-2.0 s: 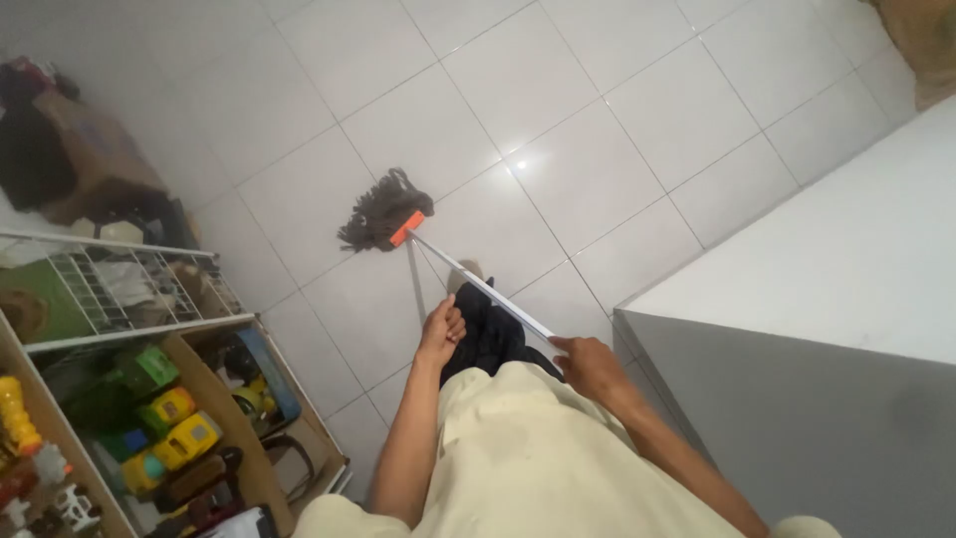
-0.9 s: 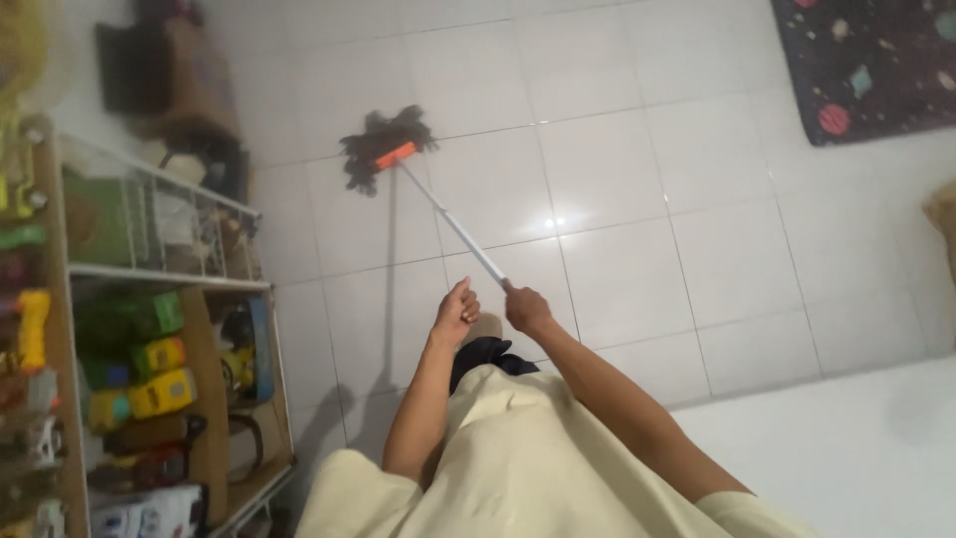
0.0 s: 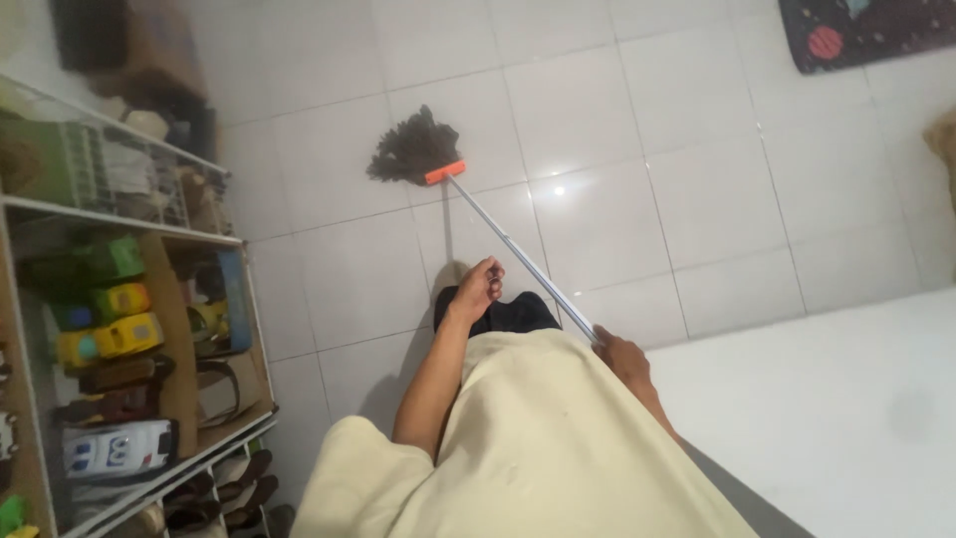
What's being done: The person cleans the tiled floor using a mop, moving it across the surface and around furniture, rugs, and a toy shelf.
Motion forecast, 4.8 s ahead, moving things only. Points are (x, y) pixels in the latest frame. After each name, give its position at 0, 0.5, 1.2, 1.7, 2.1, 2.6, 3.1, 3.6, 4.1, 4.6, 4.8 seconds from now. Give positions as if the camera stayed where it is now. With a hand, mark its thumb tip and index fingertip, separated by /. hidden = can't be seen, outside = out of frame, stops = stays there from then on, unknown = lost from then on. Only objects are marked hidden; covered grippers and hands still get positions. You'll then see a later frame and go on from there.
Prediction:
string mop with orange clamp and silver handle: (445, 173) (513, 182) (459, 37) (505, 71) (574, 116) (570, 112) outside outside (668, 90) (741, 107) (727, 93)
left hand: (491, 258)/(496, 269) (538, 263)/(541, 273) (517, 187)/(525, 193) (588, 154)/(592, 163) (586, 169)/(591, 177) (575, 146)/(580, 154) (537, 161)/(545, 169) (621, 170)/(616, 173) (785, 202)/(764, 175) (842, 254)/(812, 238) (815, 252)/(785, 235)
right hand: (596, 345)/(597, 325) (623, 388)/(629, 370) (570, 193)/(569, 173) (700, 231)/(702, 221) (772, 320)/(771, 311) (737, 350)/(733, 331) (648, 186)/(651, 176) (698, 148)/(696, 141) (895, 205)/(883, 202) outside (938, 253)/(925, 245)

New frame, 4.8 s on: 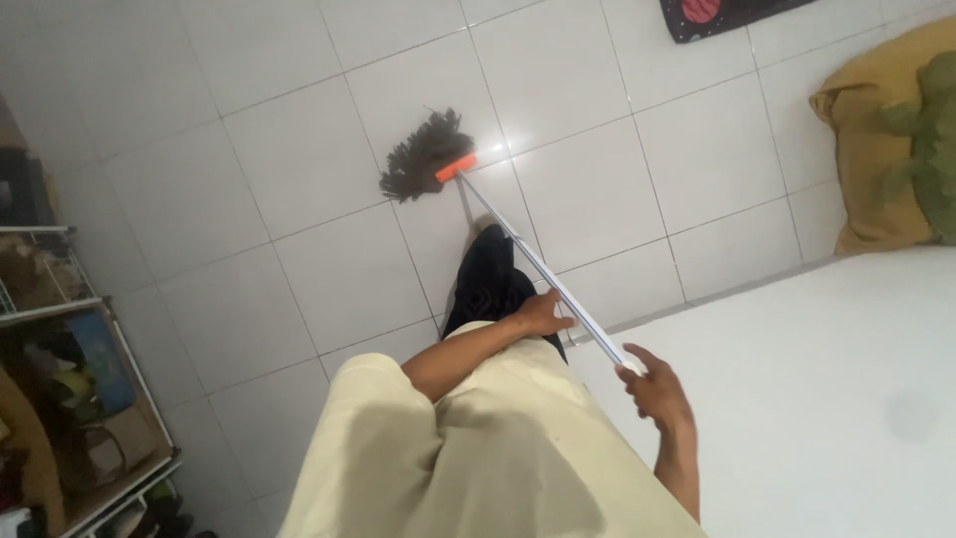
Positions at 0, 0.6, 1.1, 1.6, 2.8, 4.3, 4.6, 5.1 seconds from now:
string mop with orange clamp and silver handle: (456, 169) outside outside (509, 54) (645, 11) (655, 21) (761, 79) (752, 89)
left hand: (573, 323)/(559, 298) (497, 172)/(476, 150) (522, 156)/(502, 122) (657, 175)/(638, 157) (750, 180)/(713, 163) (779, 163)/(771, 120) (877, 209)/(874, 172) (873, 214)/(850, 201)
right hand: (618, 367)/(625, 346) (509, 186)/(513, 171) (540, 153)/(546, 144) (702, 189)/(699, 181) (822, 191)/(820, 182) (887, 149)/(865, 125) outside outside

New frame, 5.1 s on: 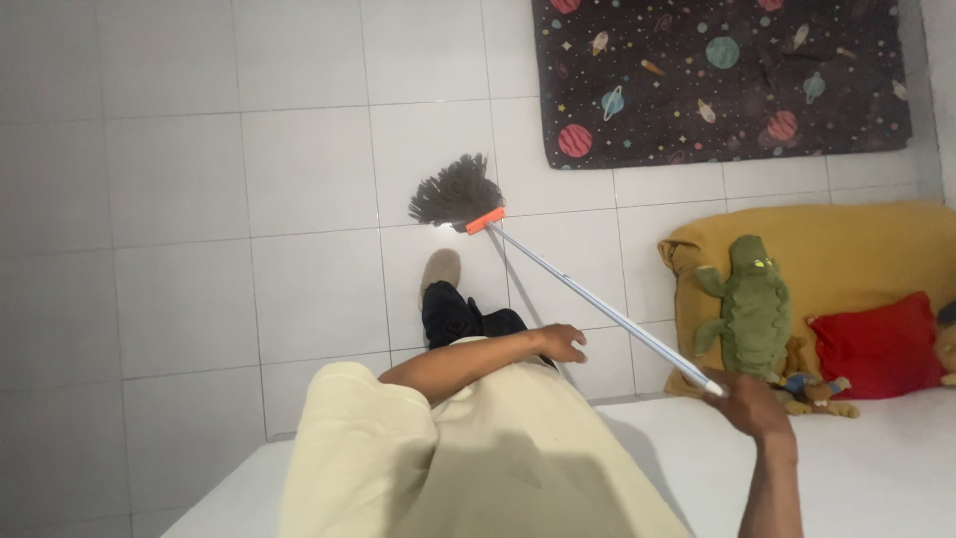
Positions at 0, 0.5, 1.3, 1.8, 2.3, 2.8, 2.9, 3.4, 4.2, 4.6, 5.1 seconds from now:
string mop with orange clamp and silver handle: (484, 221) (447, 169) (404, 69) (493, 170) (547, 221) (533, 128) (524, 106) outside (486, 66) (534, 65) (562, 75)
left hand: (582, 360)/(580, 343) (538, 285)/(541, 290) (458, 257)/(465, 258) (519, 297)/(525, 301) (558, 298)/(561, 304) (516, 260)/(524, 266) (504, 251)/(513, 256) (425, 199)/(434, 204) (505, 187)/(507, 191) (578, 245)/(591, 214) (620, 244)/(635, 240)
right hand: (703, 395)/(701, 371) (642, 327)/(647, 305) (516, 190)/(518, 186) (614, 345)/(618, 327) (687, 464)/(689, 443) (594, 345)/(601, 330) (598, 313)/(602, 302) (598, 74)/(608, 83) (592, 281)/(595, 283) (644, 297)/(645, 287) (708, 296)/(710, 289)

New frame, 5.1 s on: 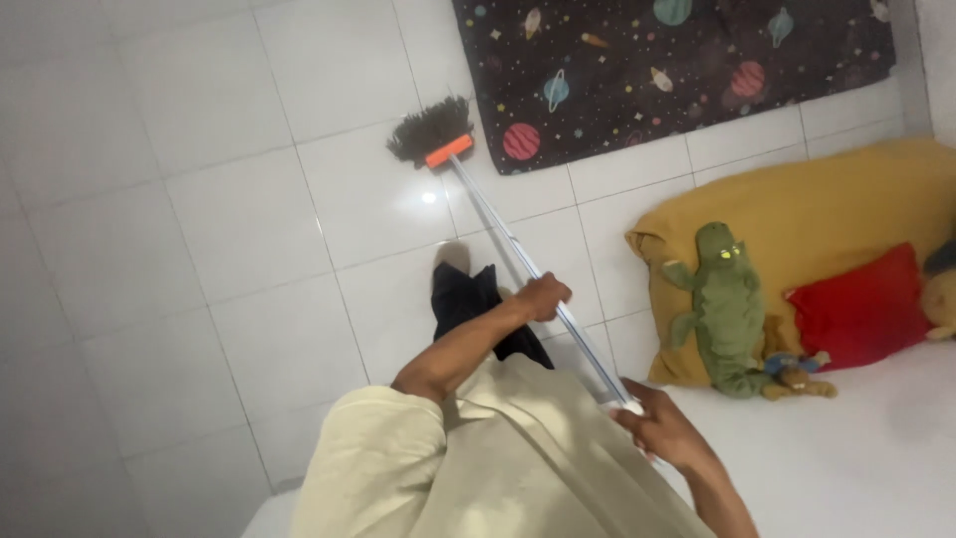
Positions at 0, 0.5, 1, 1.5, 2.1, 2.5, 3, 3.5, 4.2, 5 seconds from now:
string mop with orange clamp and silver handle: (450, 151) (438, 79) (442, 21) (458, 65) (463, 66) (457, 82) (442, 37) (455, 104) (424, 39) (445, 142)
left hand: (549, 308)/(565, 299) (534, 224)/(548, 222) (515, 188)/(525, 182) (535, 236)/(539, 234) (539, 241)/(543, 241) (537, 262)/(541, 263) (516, 213)/(520, 213) (557, 286)/(559, 285) (521, 212)/(526, 205) (569, 295)/(575, 292)
right hand: (614, 413)/(625, 385) (609, 251)/(602, 260) (578, 213)/(571, 219) (612, 275)/(602, 284) (615, 285)/(602, 292) (601, 309)/(591, 307) (576, 251)/(566, 249) (609, 291)/(599, 296) (580, 245)/(567, 247) (657, 386)/(643, 361)

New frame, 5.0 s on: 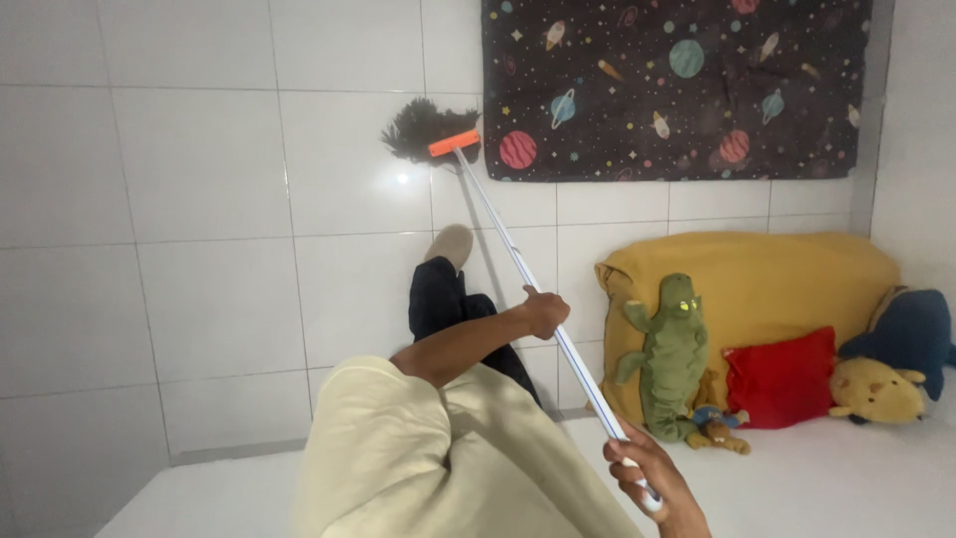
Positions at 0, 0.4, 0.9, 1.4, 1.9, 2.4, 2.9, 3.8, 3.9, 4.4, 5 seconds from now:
string mop with orange clamp and silver handle: (454, 143) (455, 98) (473, 74) (471, 82) (498, 91) (543, 225) (596, 272) (545, 227) (529, 208) (449, 31) outside
left hand: (543, 328)/(549, 326) (523, 271)/(527, 274) (521, 270)/(521, 272) (517, 270)/(521, 272) (503, 290)/(507, 290) (509, 410)/(512, 409) (515, 436)/(515, 437) (506, 424)/(509, 424) (512, 413)/(515, 414) (473, 235)/(484, 232) (460, 184)/(476, 165)
right hand: (616, 443)/(605, 413) (599, 347)/(590, 357) (592, 351)/(579, 372) (593, 363)/(579, 370) (570, 370)/(557, 381) outside/(585, 531) outside outside outside (507, 299)/(514, 289) (489, 238)/(496, 231)

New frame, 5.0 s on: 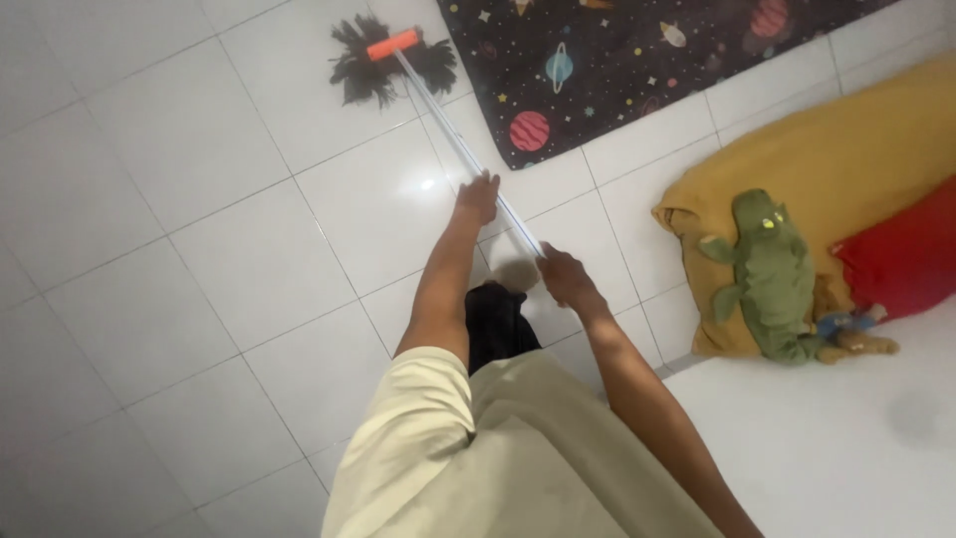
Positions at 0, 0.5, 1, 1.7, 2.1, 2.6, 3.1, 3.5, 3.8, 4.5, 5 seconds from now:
string mop with orange clamp and silver handle: (393, 45) (484, 249) (568, 421) (516, 417) (544, 364) (560, 338) (483, 383) (531, 374) (567, 343) (653, 269) (550, 361)
left hand: (488, 202)/(496, 177) (547, 409)/(560, 368) outside (345, 423)/(340, 418) (329, 410)/(310, 426) (271, 404)/(246, 404) (346, 410)/(322, 399) (371, 412)/(351, 401) (351, 396)/(326, 393) (365, 391)/(341, 395) (340, 376)/(316, 379)
right hand: (542, 259)/(544, 245) (602, 516)/(602, 480) outside outside (496, 526)/(495, 524) (500, 429)/(504, 426) outside outside (490, 521)/(506, 510) (603, 388)/(604, 385) outside

